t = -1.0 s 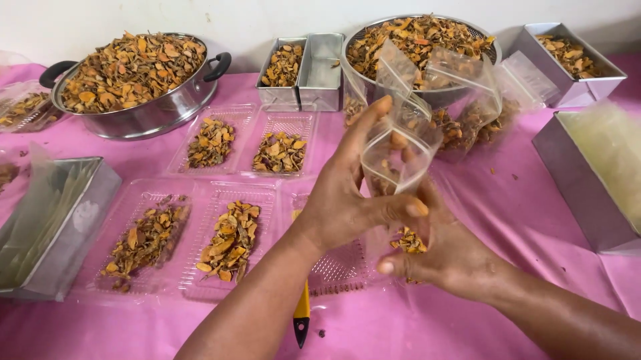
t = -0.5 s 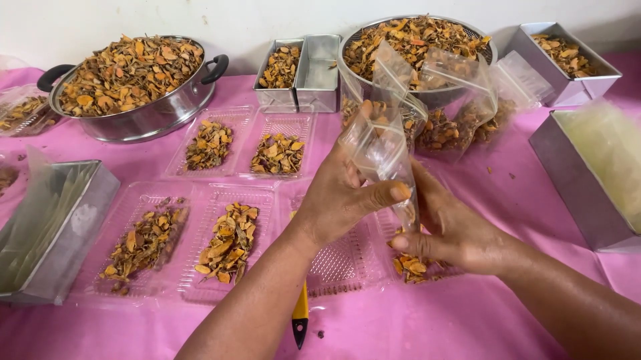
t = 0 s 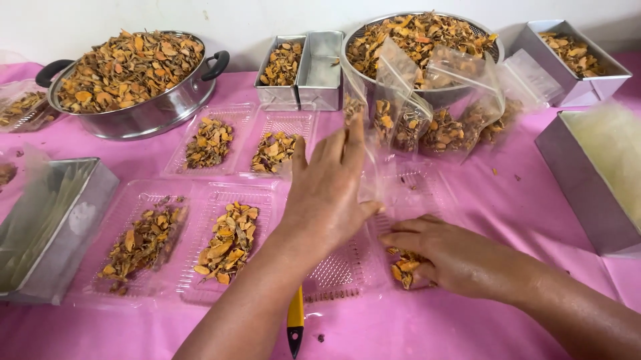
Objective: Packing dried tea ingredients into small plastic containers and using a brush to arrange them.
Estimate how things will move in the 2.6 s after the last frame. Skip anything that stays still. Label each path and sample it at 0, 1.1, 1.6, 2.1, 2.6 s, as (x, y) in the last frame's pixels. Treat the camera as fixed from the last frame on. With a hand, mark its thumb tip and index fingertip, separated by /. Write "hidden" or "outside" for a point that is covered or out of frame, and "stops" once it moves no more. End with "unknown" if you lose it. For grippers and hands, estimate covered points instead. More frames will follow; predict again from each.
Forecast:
small clear zip bag: (370, 175) (404, 191) (377, 156) (388, 174) (405, 211)
handful of dried orange tea pieces: (405, 267) (419, 255) (419, 255) (402, 259) (417, 198)
left hand: (385, 212)/(358, 116) (425, 228)/(398, 142) (395, 163)/(356, 87) (391, 210)/(383, 124) (399, 224)/(406, 156)
right hand: (419, 270)/(380, 239) (423, 193)/(412, 179) (459, 167)/(451, 146) (406, 249)/(388, 249) (414, 204)/(409, 189)

